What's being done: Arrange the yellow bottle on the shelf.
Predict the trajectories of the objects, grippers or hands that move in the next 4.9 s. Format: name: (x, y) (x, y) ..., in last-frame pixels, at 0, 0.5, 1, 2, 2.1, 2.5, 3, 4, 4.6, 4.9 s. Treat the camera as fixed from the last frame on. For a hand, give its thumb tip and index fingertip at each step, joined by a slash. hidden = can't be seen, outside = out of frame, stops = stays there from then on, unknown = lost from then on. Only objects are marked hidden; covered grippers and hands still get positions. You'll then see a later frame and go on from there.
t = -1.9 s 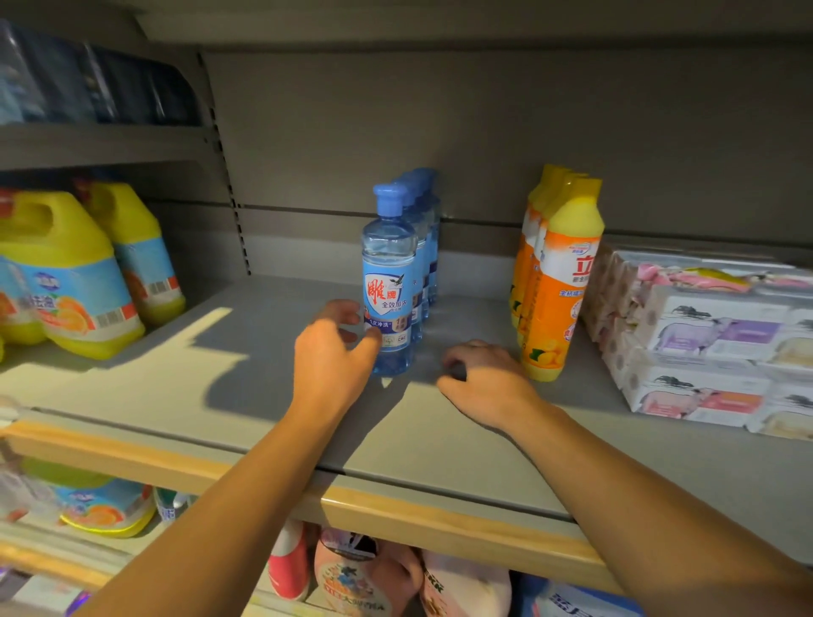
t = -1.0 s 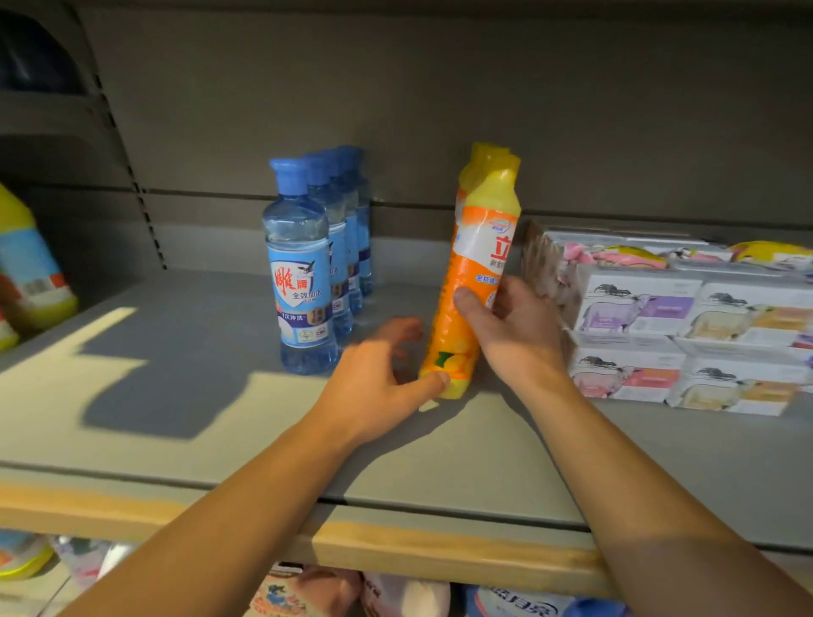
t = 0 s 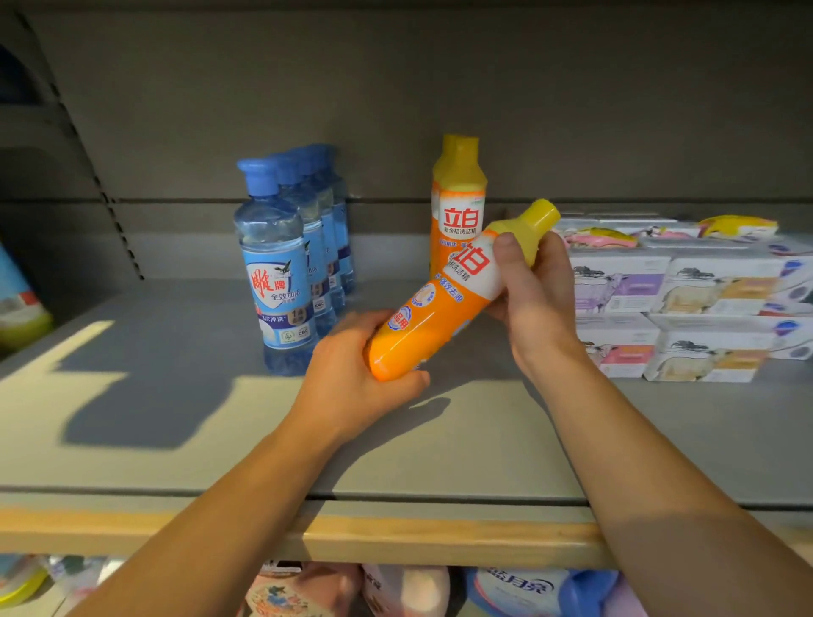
yellow dish soap bottle with orange label: (455, 294) (442, 297) (456, 311) (434, 347) (434, 349) (437, 301) (398, 276) (375, 248) (367, 217) (366, 212)
left hand: (429, 377)/(408, 316) (388, 321)/(405, 335) (424, 378)/(411, 327) (411, 367)/(461, 403) (414, 373)/(462, 397) (432, 391)/(432, 348) (418, 375)/(398, 325) (243, 345)/(241, 342) (241, 355)/(246, 335) (244, 355)/(246, 333)
right hand: (497, 235)/(501, 232) (501, 244)/(482, 229) (501, 235)/(514, 229) (462, 260)/(448, 277) (461, 263)/(448, 281) (444, 240)/(457, 209) (373, 296)/(397, 231) (362, 308)/(388, 283) (359, 265)/(381, 250) (359, 259)/(378, 245)

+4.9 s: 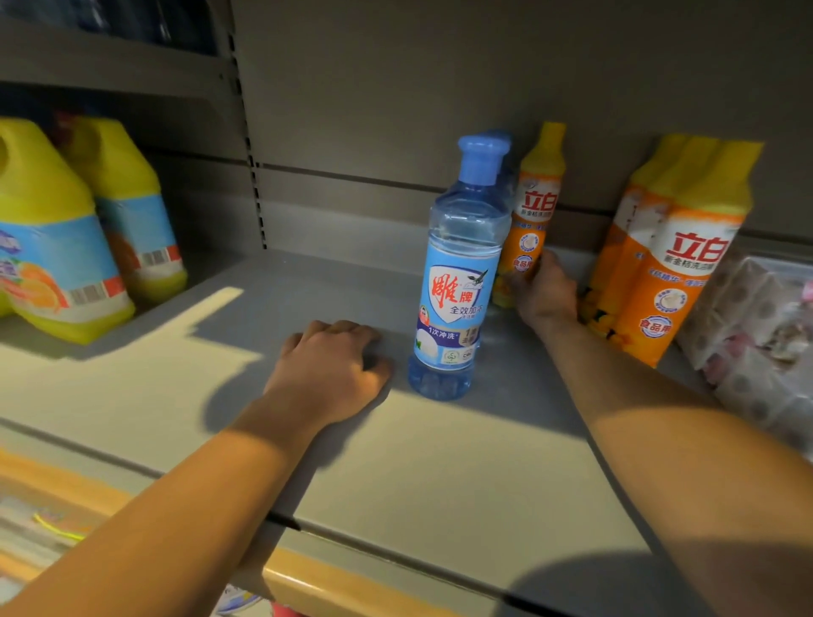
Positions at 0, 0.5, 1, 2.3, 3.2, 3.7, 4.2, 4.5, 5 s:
yellow dish soap bottle with orange label: (680, 261) (680, 261) (680, 261) (673, 298) (689, 325) (685, 336) (706, 329) (710, 342) (698, 421)
left hand: (383, 361)/(378, 332) (379, 359)/(376, 334) (426, 401)/(432, 391) (647, 404)/(622, 338) (635, 361)/(615, 350) (624, 353)/(668, 404) (662, 410)/(624, 358) (705, 386)/(689, 411) (732, 449)/(732, 442)
right hand: (507, 268)/(528, 256) (497, 293)/(524, 286) (554, 352)/(559, 343) (693, 286)/(641, 280) (787, 257)/(757, 253) (768, 266)/(727, 243) (798, 253)/(749, 245) (784, 257)/(728, 244) (668, 288)/(634, 312)

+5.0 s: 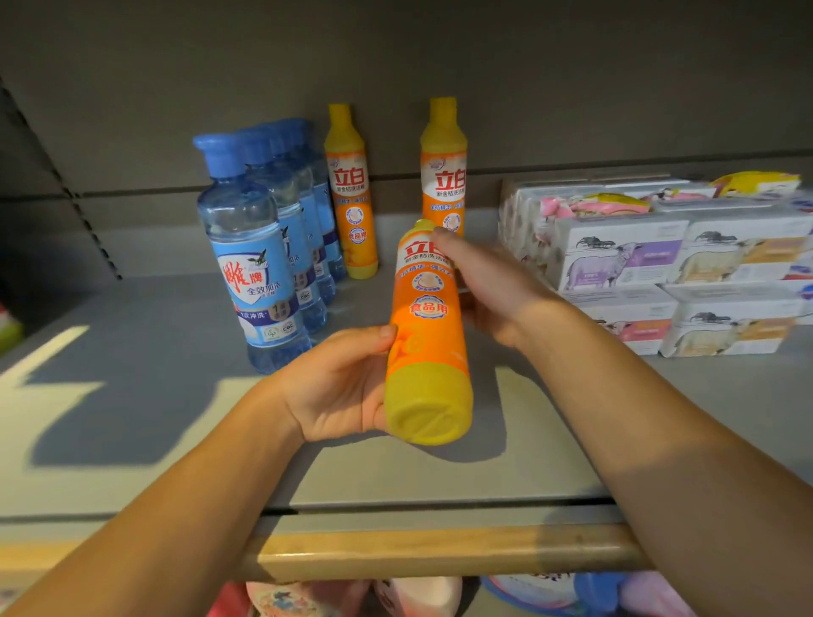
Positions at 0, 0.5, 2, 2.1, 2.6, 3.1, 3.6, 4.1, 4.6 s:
yellow dish soap bottle with orange label: (427, 328) (432, 244) (371, 225) (362, 217) (346, 204) stops
yellow dish soap bottle with orange label: (443, 182) (443, 182) (443, 182) (443, 182) (443, 182) (443, 182) (443, 182) (442, 196) (427, 212)
left hand: (407, 341)/(455, 337) (423, 329)/(415, 292) (233, 359)/(232, 349) (234, 361)/(231, 347) (234, 360)/(235, 340) (231, 361)/(233, 343) (274, 343)/(288, 337) (407, 334)/(402, 304) (431, 310)/(401, 263)
right hand: (424, 230)/(417, 256) (448, 179)/(460, 132) (359, 279)/(384, 243) (353, 271)/(376, 237) (341, 253)/(363, 231) (341, 260)/(381, 235) (438, 211)/(458, 199) (424, 178)/(454, 171) (422, 168)/(442, 170)

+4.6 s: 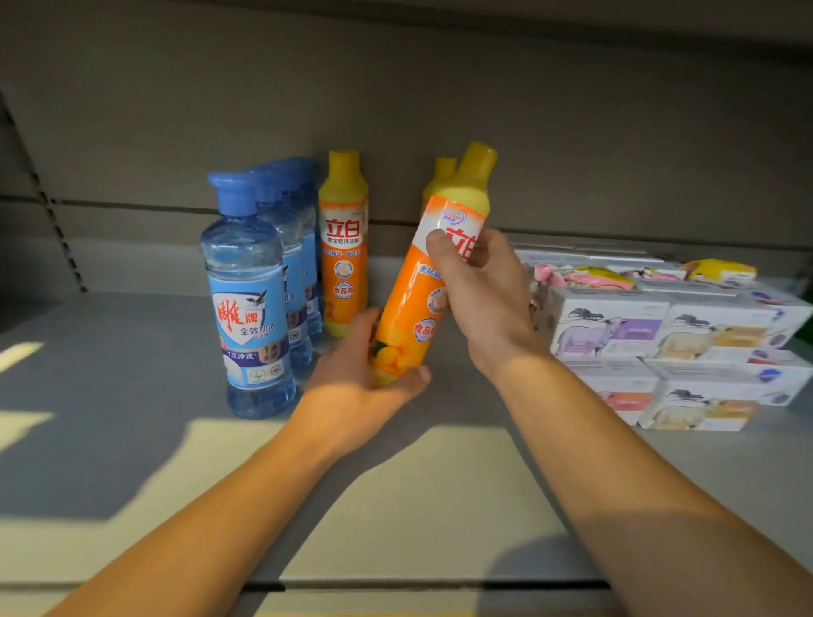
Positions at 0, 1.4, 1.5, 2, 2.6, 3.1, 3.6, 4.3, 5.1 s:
yellow dish soap bottle with orange label: (432, 270) (433, 311) (430, 302) (425, 325) (432, 376) (430, 302) (405, 297) (359, 276) (330, 257)
left hand: (429, 368)/(401, 316) (421, 380)/(398, 355) (415, 377)/(389, 331) (414, 371)/(405, 366) (437, 390)/(453, 402) (449, 410)/(421, 344) (408, 401)/(385, 350) (205, 397)/(208, 382) (197, 406)/(204, 385)
right hand: (433, 229)/(448, 230) (466, 261)/(452, 263) (471, 259)/(457, 259) (454, 268)/(451, 258) (423, 302)/(418, 319) (438, 267)/(451, 211) (379, 326)/(406, 261) (342, 329)/(369, 285) (319, 304)/(348, 270)

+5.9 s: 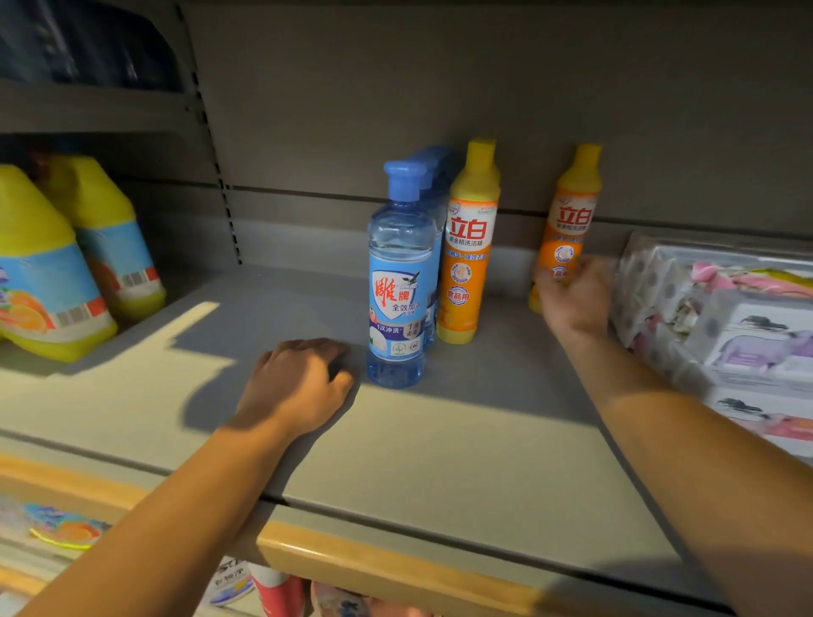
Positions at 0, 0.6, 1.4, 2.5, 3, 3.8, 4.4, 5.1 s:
yellow dish soap bottle with orange label: (568, 229) (563, 238) (578, 261) (585, 320) (558, 354) (568, 383) (595, 329) (576, 302)
left hand: (345, 365)/(346, 348) (343, 365)/(344, 349) (560, 395)/(533, 335) (551, 388)/(519, 332) (552, 361)/(558, 373) (558, 375)/(579, 390) (578, 403)/(557, 353) (547, 392)/(527, 344)
right hand: (539, 266)/(573, 263) (532, 279)/(561, 265) (517, 307)/(531, 295) (633, 255)/(621, 260) (588, 281)/(568, 290) (577, 290)/(554, 314) (628, 250)/(604, 258) (547, 321)/(569, 260)

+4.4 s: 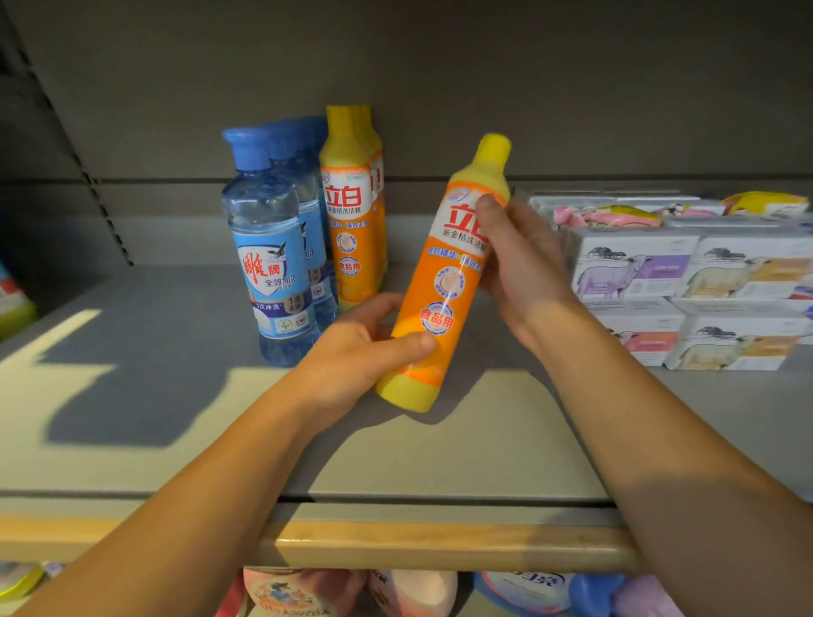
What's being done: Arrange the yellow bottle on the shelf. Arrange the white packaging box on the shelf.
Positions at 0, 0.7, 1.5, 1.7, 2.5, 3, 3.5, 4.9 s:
yellow dish soap bottle with orange label: (448, 275) (428, 250) (350, 235) (344, 232) stops
white soap box with purple label: (631, 265) (631, 265) (631, 265) (631, 265) (631, 265) (631, 265) (631, 265) (527, 271)
left hand: (440, 347)/(431, 305) (428, 344)/(408, 302) (275, 387)/(261, 394) (276, 387)/(261, 394) (273, 386)/(263, 390) (269, 391)/(263, 393) (450, 376)/(443, 351) (496, 275)/(484, 256)
right hand: (473, 196)/(464, 209) (405, 273)/(425, 213) (343, 315)/(375, 276) (338, 311)/(371, 277) (336, 311)/(366, 282) (347, 328)/(376, 302) (528, 358)/(525, 336) (528, 276)/(526, 217)

